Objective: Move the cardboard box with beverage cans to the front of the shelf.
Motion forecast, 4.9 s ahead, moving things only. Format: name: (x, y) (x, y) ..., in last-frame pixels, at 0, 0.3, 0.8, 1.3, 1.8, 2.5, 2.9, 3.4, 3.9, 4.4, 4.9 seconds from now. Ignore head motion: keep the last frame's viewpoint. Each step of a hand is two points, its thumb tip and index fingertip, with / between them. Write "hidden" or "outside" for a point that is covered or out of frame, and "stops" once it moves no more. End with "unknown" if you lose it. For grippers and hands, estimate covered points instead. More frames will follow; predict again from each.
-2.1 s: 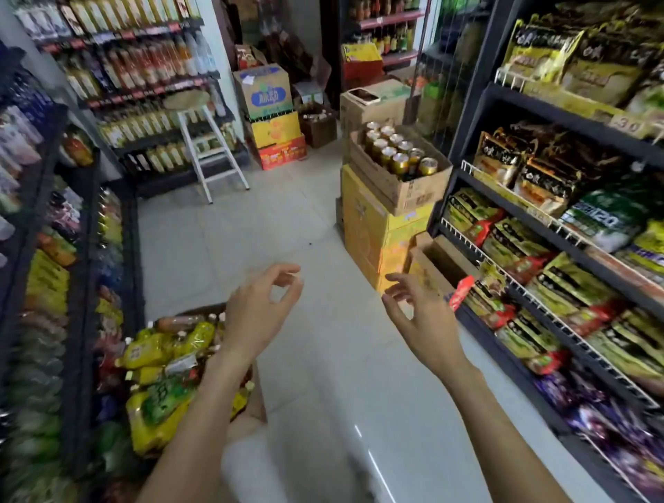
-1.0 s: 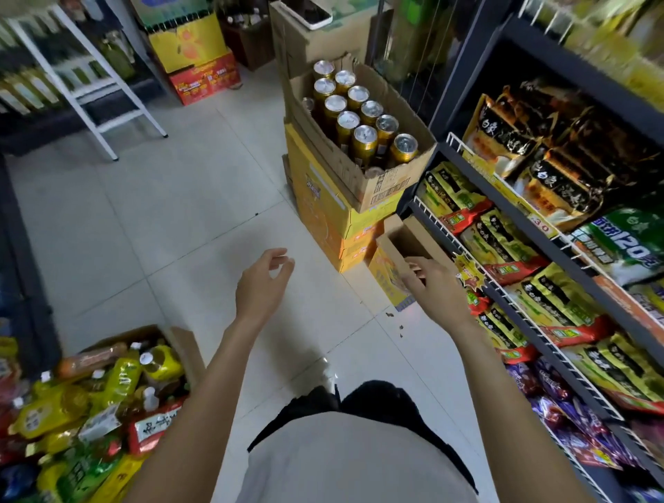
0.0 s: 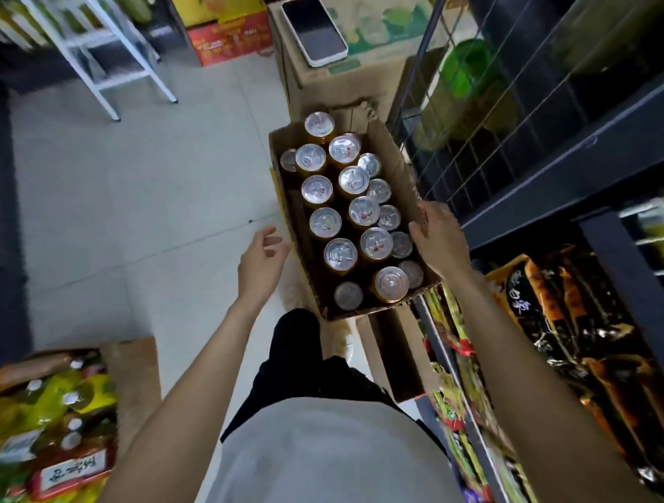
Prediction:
open cardboard box of cans: (353, 213) (353, 213) (353, 221) (350, 222) (348, 227) (320, 251) (228, 213) (142, 129) (99, 44) outside outside
gold Red Bull can: (320, 127) (320, 127) (320, 129) (320, 131) (326, 129) (273, 146) (154, 99) (43, 17) outside outside outside
gold Red Bull can: (344, 150) (344, 150) (344, 153) (341, 155) (345, 157) (297, 170) (182, 125) (75, 38) outside outside outside
gold Red Bull can: (354, 180) (354, 180) (354, 183) (345, 187) (349, 189) (300, 206) (186, 163) (85, 76) outside outside outside
gold Red Bull can: (364, 211) (364, 211) (365, 217) (353, 223) (354, 226) (312, 243) (205, 202) (109, 113) (62, 13) outside outside
gold Red Bull can: (376, 244) (376, 244) (377, 251) (364, 259) (361, 262) (328, 282) (224, 241) (132, 145) (86, 38) outside outside
gold Red Bull can: (390, 284) (390, 284) (392, 291) (374, 295) (366, 303) (338, 327) (231, 285) (141, 179) (97, 61) outside outside
gold Red Bull can: (310, 159) (310, 159) (311, 162) (306, 161) (310, 162) (262, 178) (149, 137) (47, 61) outside outside outside
gold Red Bull can: (316, 190) (316, 190) (317, 195) (312, 196) (312, 199) (269, 219) (172, 184) (86, 116) (53, 44) outside outside
left hand: (287, 238)/(276, 227) (303, 227)/(275, 210) (301, 228)/(277, 197) (283, 226)/(276, 192) (283, 217)/(270, 190) (238, 242)/(230, 208) (117, 208)/(107, 170) (33, 128)/(9, 94) outside outside outside
right hand: (413, 222)/(419, 202) (404, 209)/(421, 181) (401, 192)/(412, 169) (400, 200)/(408, 174) (394, 208)/(408, 178) (370, 217)/(370, 184) (267, 178)/(267, 143) (172, 80)/(164, 47) outside outside outside

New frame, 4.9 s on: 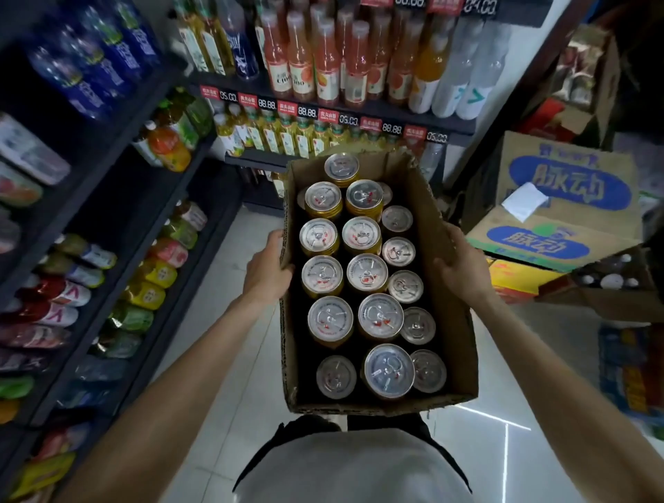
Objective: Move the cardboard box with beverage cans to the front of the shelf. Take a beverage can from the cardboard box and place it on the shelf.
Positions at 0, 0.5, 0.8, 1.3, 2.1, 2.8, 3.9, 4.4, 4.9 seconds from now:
open cardboard box of cans: (377, 282) (363, 180) (349, 158) (354, 148) (358, 147) (356, 152) stops
gold Red Bull can: (341, 169) (300, 96) (279, 87) (272, 113) (272, 118) (277, 104) (265, 97) outside outside
gold Red Bull can: (364, 197) (327, 111) (308, 97) (302, 110) (306, 113) (309, 92) (307, 91) outside outside
gold Red Bull can: (361, 234) (337, 144) (321, 126) (325, 129) (332, 127) (334, 110) stops
gold Red Bull can: (366, 273) (354, 168) (340, 143) (353, 134) (362, 128) (362, 104) (362, 104) (362, 104) hidden
gold Red Bull can: (380, 315) (377, 197) (366, 165) (385, 138) (393, 133) (393, 126) (393, 126) (393, 126) hidden
gold Red Bull can: (389, 370) (400, 230) (392, 192) (417, 145) (428, 137) (426, 135) (426, 135) (426, 135) hidden
gold Red Bull can: (323, 199) (293, 135) (279, 126) (284, 150) (285, 158) (288, 163) (288, 163) (288, 163) hidden
gold Red Bull can: (319, 236) (299, 186) (292, 178) (304, 193) (305, 195) (320, 196) (320, 196) (320, 196) hidden
left hand: (291, 262)/(286, 232) (295, 186)/(277, 164) (290, 162)/(270, 149) (317, 179)/(291, 169) (331, 184)/(304, 178) (273, 123)/(256, 107) (279, 113)/(262, 85) outside outside
right hand: (438, 261)/(443, 223) (405, 140)/(399, 111) (381, 115)/(372, 91) (362, 108)/(345, 90) (359, 109)/(341, 92) (337, 90)/(323, 67) (302, 112)/(310, 81) outside outside

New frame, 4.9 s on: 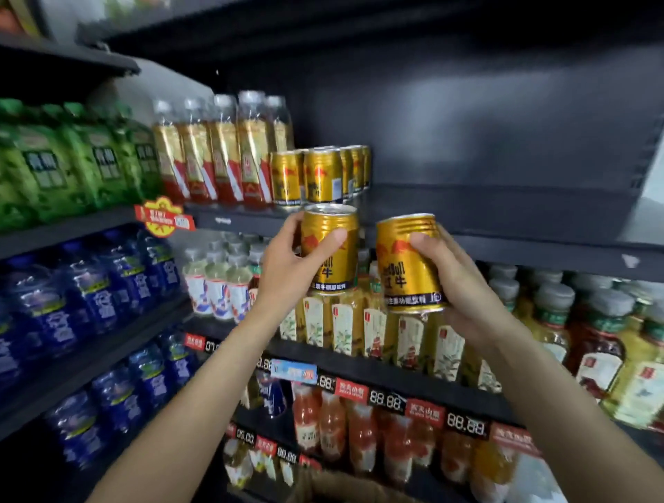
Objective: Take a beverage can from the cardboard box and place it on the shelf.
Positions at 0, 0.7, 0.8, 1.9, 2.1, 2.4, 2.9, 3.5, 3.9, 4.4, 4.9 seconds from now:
gold Red Bull can: (330, 248) (386, 183) (382, 184) (394, 172) (393, 172) (389, 171) (387, 172) (380, 168) stops
gold Red Bull can: (411, 262) (436, 184) (439, 184) (424, 170) (422, 169) (414, 169) (412, 170) (413, 159) stops
left hand: (344, 234)/(329, 216) (403, 165)/(372, 151) (403, 175)/(368, 144) (401, 184)/(404, 136) (394, 181)/(399, 136) (388, 178)/(393, 133) (387, 178)/(393, 133) (407, 155)/(409, 143) (392, 298)/(398, 294) outside/(348, 497) outside
right hand: (400, 236)/(402, 225) (431, 171)/(446, 150) (437, 169)/(452, 142) (420, 181)/(415, 140) (416, 182)/(409, 144) (409, 183)/(402, 143) (412, 181)/(404, 140) (433, 174)/(428, 157) (434, 307)/(426, 297) outside outside

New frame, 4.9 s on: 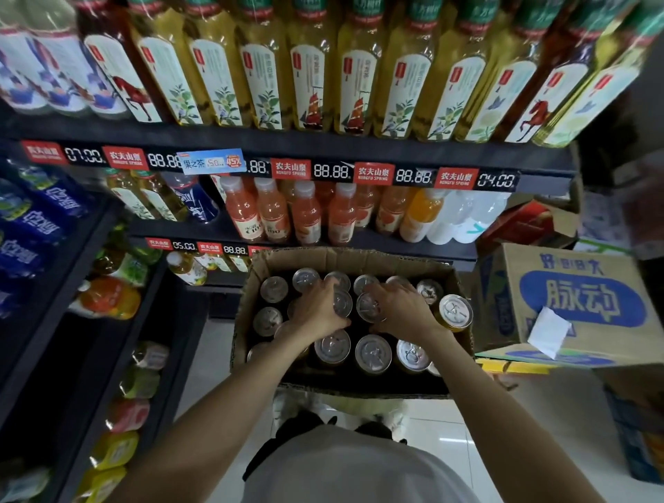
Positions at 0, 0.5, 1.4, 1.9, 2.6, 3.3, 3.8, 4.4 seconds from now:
gold Red Bull can: (338, 305) (320, 236) outside outside outside outside outside outside
gold Red Bull can: (370, 306) (388, 241) outside outside outside outside outside outside
left hand: (351, 322)/(337, 283) (332, 196)/(322, 192) unknown
right hand: (371, 326)/(364, 284) (388, 229)/(399, 206) outside outside outside outside outside (387, 270)/(381, 255)

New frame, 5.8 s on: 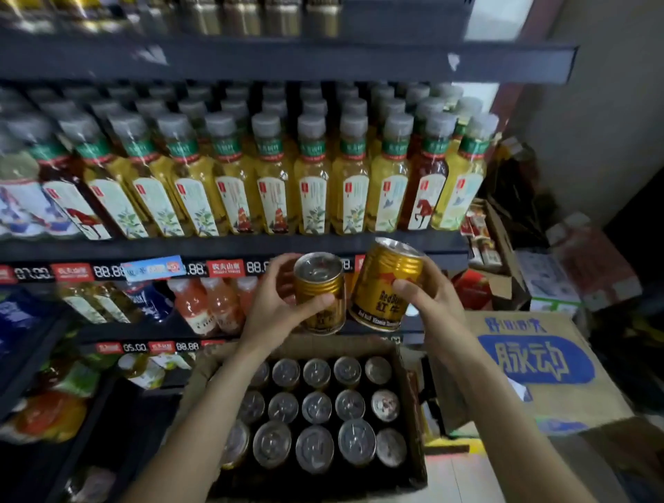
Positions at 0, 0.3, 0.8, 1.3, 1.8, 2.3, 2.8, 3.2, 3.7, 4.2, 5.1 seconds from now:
gold Red Bull can: (320, 292) (273, 87) outside outside outside outside stops
gold Red Bull can: (386, 284) (386, 102) outside (412, 1) outside outside outside outside stops
gold Red Bull can: (234, 444) (234, 444) (234, 444) (234, 444) (234, 444) (234, 444) (234, 444) (234, 444) (234, 444) (228, 444) (197, 366)
gold Red Bull can: (272, 444) (272, 444) (272, 444) (272, 444) (272, 444) (272, 444) (272, 444) (272, 444) (272, 444) (272, 444) (288, 359)
left hand: (337, 303)/(307, 260) (286, 59)/(257, 49) outside outside outside outside outside outside (291, 301)/(295, 290) (240, 470)/(234, 412) (201, 357)/(215, 330)
right hand: (389, 287)/(396, 257) (394, 67)/(408, 38) outside outside outside outside outside outside (332, 320)/(328, 301) (287, 463)/(288, 410) (286, 341)/(299, 321)

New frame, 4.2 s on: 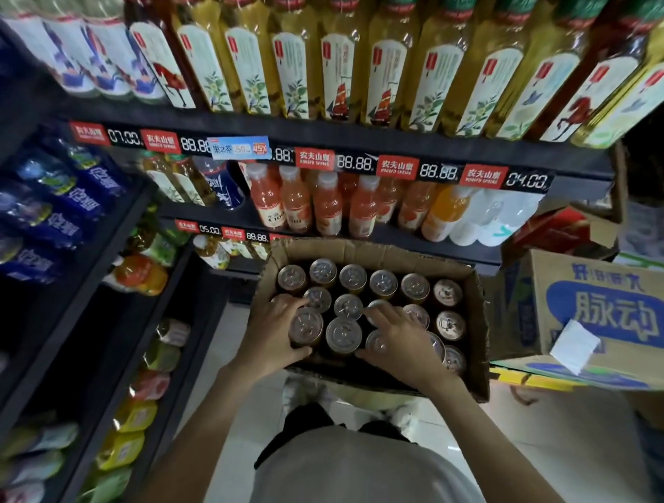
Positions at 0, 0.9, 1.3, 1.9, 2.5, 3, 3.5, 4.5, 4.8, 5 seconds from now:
gold Red Bull can: (305, 326) (299, 247) outside outside outside outside outside hidden hidden hidden
gold Red Bull can: (343, 335) (390, 260) (646, 31) outside outside outside outside outside hidden hidden
left hand: (312, 348)/(309, 300) (312, 240)/(312, 218) outside unknown
right hand: (358, 353)/(361, 309) (395, 241)/(403, 223) outside unknown

